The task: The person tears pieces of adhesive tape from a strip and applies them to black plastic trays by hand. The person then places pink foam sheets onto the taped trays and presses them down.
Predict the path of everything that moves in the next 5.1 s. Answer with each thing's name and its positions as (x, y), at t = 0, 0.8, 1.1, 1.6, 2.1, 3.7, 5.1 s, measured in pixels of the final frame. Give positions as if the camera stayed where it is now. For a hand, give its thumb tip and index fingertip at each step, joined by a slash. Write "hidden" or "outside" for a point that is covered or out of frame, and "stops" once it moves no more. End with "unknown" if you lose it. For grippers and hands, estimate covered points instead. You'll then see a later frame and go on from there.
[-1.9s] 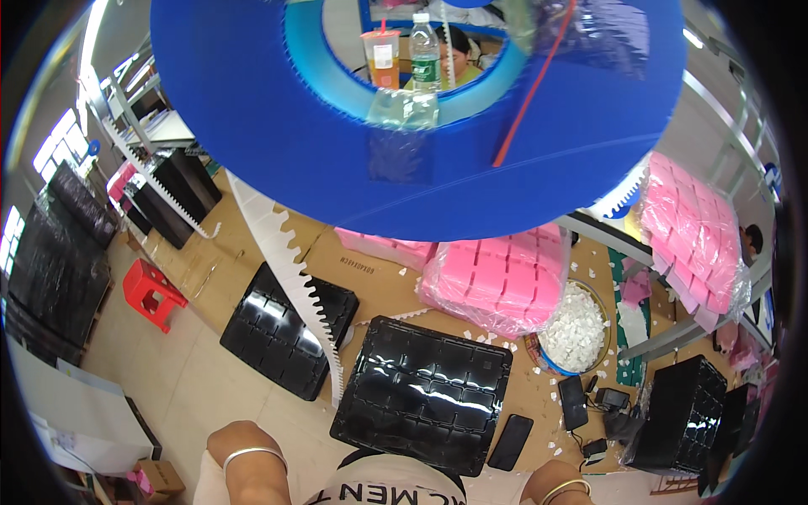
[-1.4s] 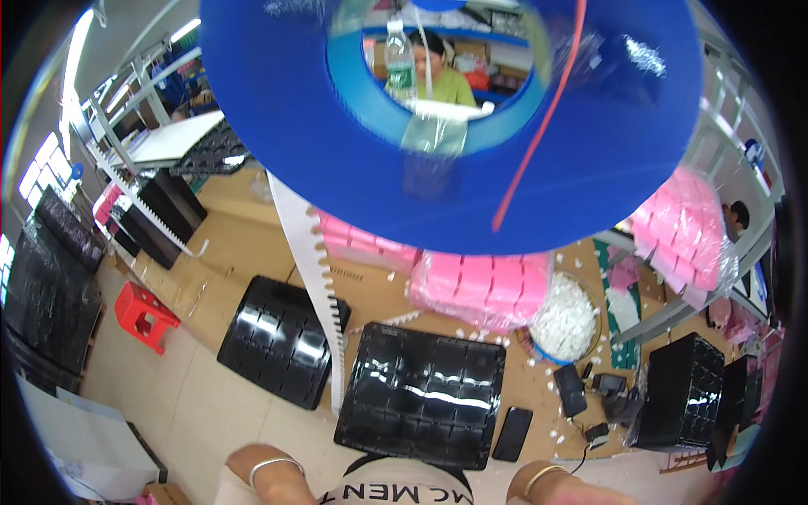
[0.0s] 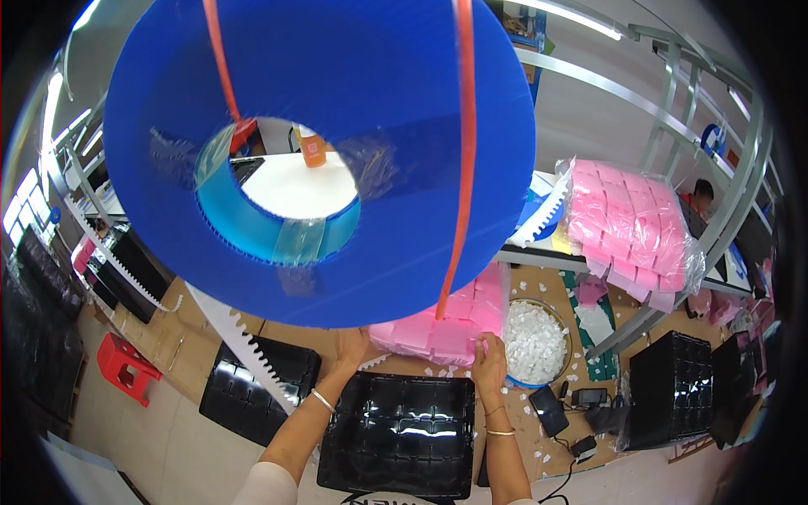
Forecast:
pink foam sheet: (442, 326) (409, 393) (399, 420) (397, 429) (399, 432) (401, 432) (398, 438)
left hand: (368, 319)/(364, 321) (338, 403)/(335, 395) (330, 452)/(329, 445) (328, 466)/(328, 459) (333, 471)/(334, 465) (345, 443)/(321, 425) (353, 498)/(334, 446)
right hand: (479, 343)/(481, 338) (457, 435)/(457, 430) (448, 468)/(448, 463) (449, 477)/(447, 473) (450, 481)/(447, 477) (448, 464)/(481, 446) (464, 490)/(475, 465)

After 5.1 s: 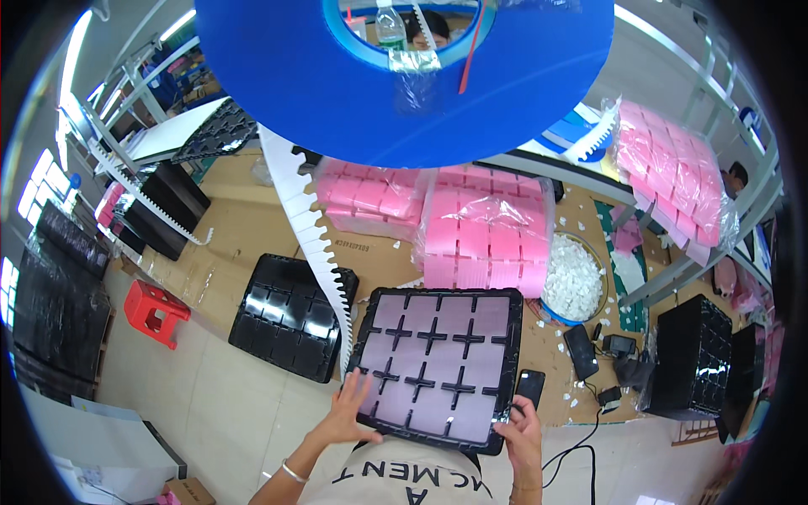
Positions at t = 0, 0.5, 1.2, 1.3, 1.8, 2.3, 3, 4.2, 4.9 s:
black plastic tray: (436, 367) (246, 371) (278, 314) (278, 317) (292, 312) stops
white notched adhesive tape strip: (316, 246) (316, 246) (316, 246) (316, 246) (316, 246) (296, 243) (318, 236) (311, 284) (347, 249)
small white tape piece: hidden hidden hidden hidden hidden hidden (368, 372) (392, 307) (387, 343)
left hand: (380, 432)/(365, 372) (231, 415)/(221, 390) (287, 352)/(281, 356) (288, 355)/(278, 361) (301, 353)/(276, 367) (352, 376)/(351, 363) (352, 366)/(354, 366) (358, 415)/(357, 418) (360, 411)/(358, 414)
right hand: (497, 425)/(510, 398) (444, 403)/(439, 395) (450, 384)/(448, 382) (452, 386)/(450, 384) (409, 378)/(409, 364) (360, 351)/(362, 346) (372, 376)/(373, 371) (396, 301)/(396, 298) (389, 305)/(390, 301)

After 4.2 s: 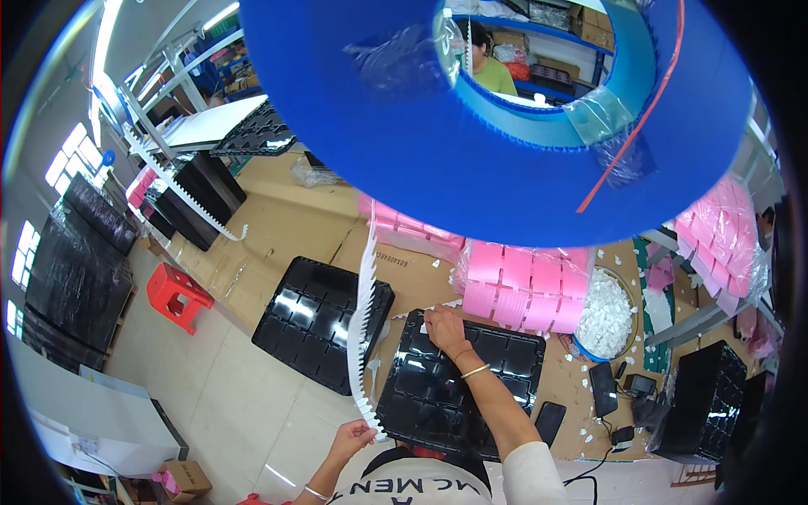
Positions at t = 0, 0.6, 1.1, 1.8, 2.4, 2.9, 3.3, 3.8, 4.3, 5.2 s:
white notched adhesive tape strip: (362, 316) (401, 282) (339, 307) (353, 313) (378, 279) (370, 297) (375, 298) (349, 312) (373, 296) (473, 307)
small white tape piece: (424, 328) (416, 364) (408, 393) (424, 328) (425, 326) (426, 325) (426, 325) hidden hidden hidden
left hand: (376, 431)/(374, 433) (378, 426)/(375, 430) (378, 426)/(377, 429) (384, 424)/(384, 428) (383, 424)/(381, 429) (384, 423)/(381, 427) (384, 422)/(382, 427) (384, 424)/(382, 428) (385, 424)/(383, 428) (411, 416)/(415, 415)
right hand: (429, 322)/(429, 319) (421, 325)/(423, 321) (413, 391)/(415, 388) (427, 325)/(426, 322) (427, 323)/(430, 314) (428, 326)/(434, 311) (431, 324)/(432, 316) (427, 320)/(428, 316) (421, 332)/(422, 327) (425, 421)/(426, 419)

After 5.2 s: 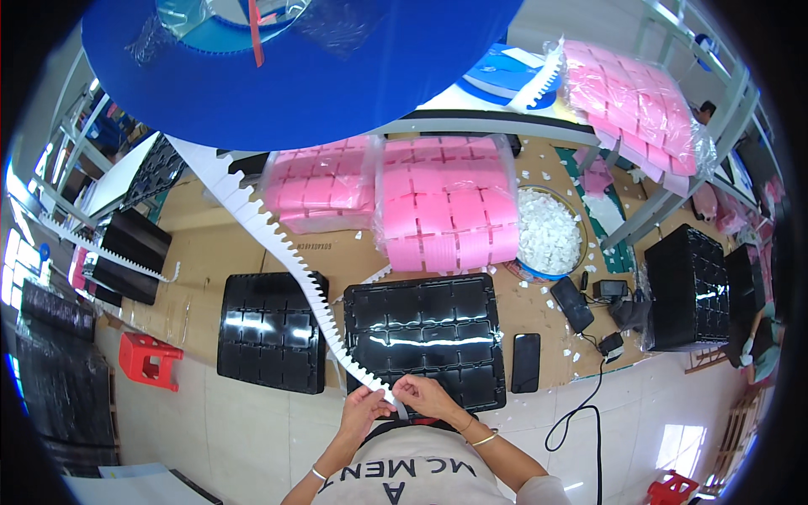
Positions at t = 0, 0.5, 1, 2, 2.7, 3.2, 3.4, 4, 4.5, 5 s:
white notched adhesive tape strip: (293, 263) (271, 292) (192, 413) (299, 319) (263, 294) (274, 308) (260, 315) (292, 278) (280, 295) (277, 293)
small white tape piece: (391, 395) (422, 354) (474, 290) (472, 289) (474, 295) (476, 300) (473, 290) (474, 289) hidden hidden
left hand: (382, 392)/(385, 390) (359, 398)/(359, 395) (317, 435)/(313, 435) (367, 410)/(365, 405) (372, 406)/(369, 402) (379, 408)/(376, 405) (379, 407)/(376, 404) (380, 406)/(377, 403) (371, 408)/(373, 405) (374, 408)/(375, 405)
right hand: (396, 393)/(398, 390) (432, 352)/(433, 349) (478, 285)/(478, 285) (473, 285)/(470, 280) (462, 322)/(460, 321) (483, 295)/(482, 295) (478, 285)/(476, 284) (479, 288)/(476, 279) (466, 279)/(463, 277) (463, 282)/(461, 275)

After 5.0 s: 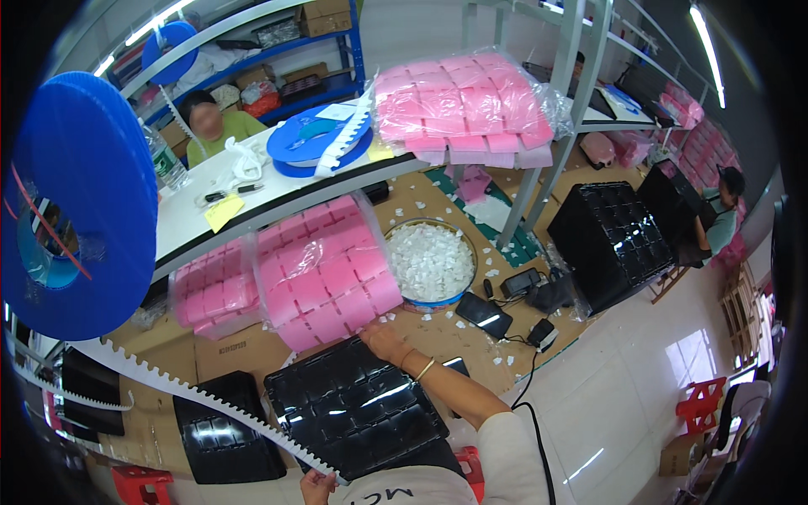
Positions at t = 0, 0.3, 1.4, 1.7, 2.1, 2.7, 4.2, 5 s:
white notched adhesive tape strip: (208, 401) (208, 419) (214, 403) (211, 386) (212, 396) (175, 468) (211, 385) (190, 406)
small white tape piece: hidden hidden hidden hidden (357, 465) (428, 436) stops
left hand: (331, 477)/(332, 474) (334, 475)/(334, 475) (348, 471)/(347, 468) (351, 463)/(351, 459) (349, 463)/(354, 463) (337, 497)/(338, 503) (325, 474)/(322, 472) (332, 475)/(329, 473)
right hand: (365, 340)/(361, 334) (367, 340)/(363, 334) (374, 400)/(375, 399) (370, 449)/(367, 452) (363, 462)/(365, 458) (432, 434)/(432, 433) stops

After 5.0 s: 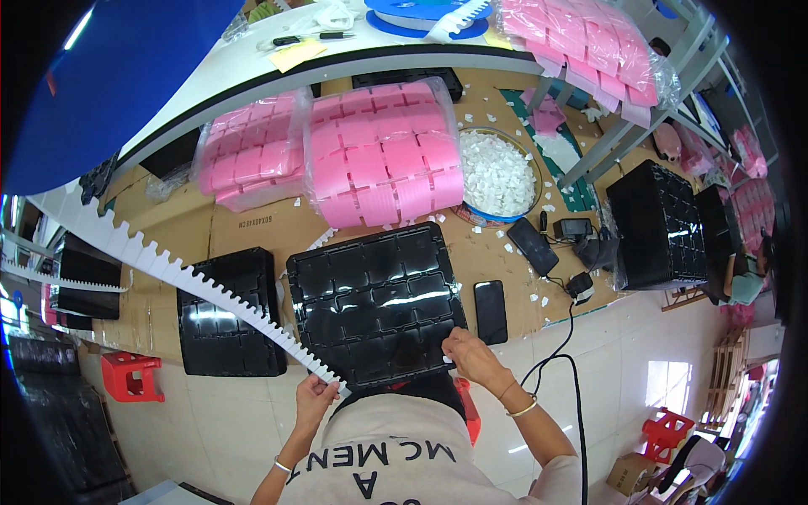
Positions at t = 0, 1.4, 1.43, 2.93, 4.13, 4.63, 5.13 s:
white notched adhesive tape strip: (196, 285) hidden hidden hidden (232, 264) (211, 284) (180, 283)
small white tape piece: hidden hidden hidden hidden hidden (360, 376) (334, 384)
left hand: (337, 382)/(335, 378) (339, 336)/(340, 337) (340, 335)/(341, 337) (349, 340)/(354, 342) (355, 369)/(354, 365) (351, 377)/(351, 372) (310, 393)/(311, 394)
right hand: (454, 355)/(453, 354) (429, 340)/(432, 334) (429, 341)/(433, 335) (430, 343)/(436, 340) (413, 346)/(410, 358) (366, 364)/(362, 367) (335, 378)/(339, 374)

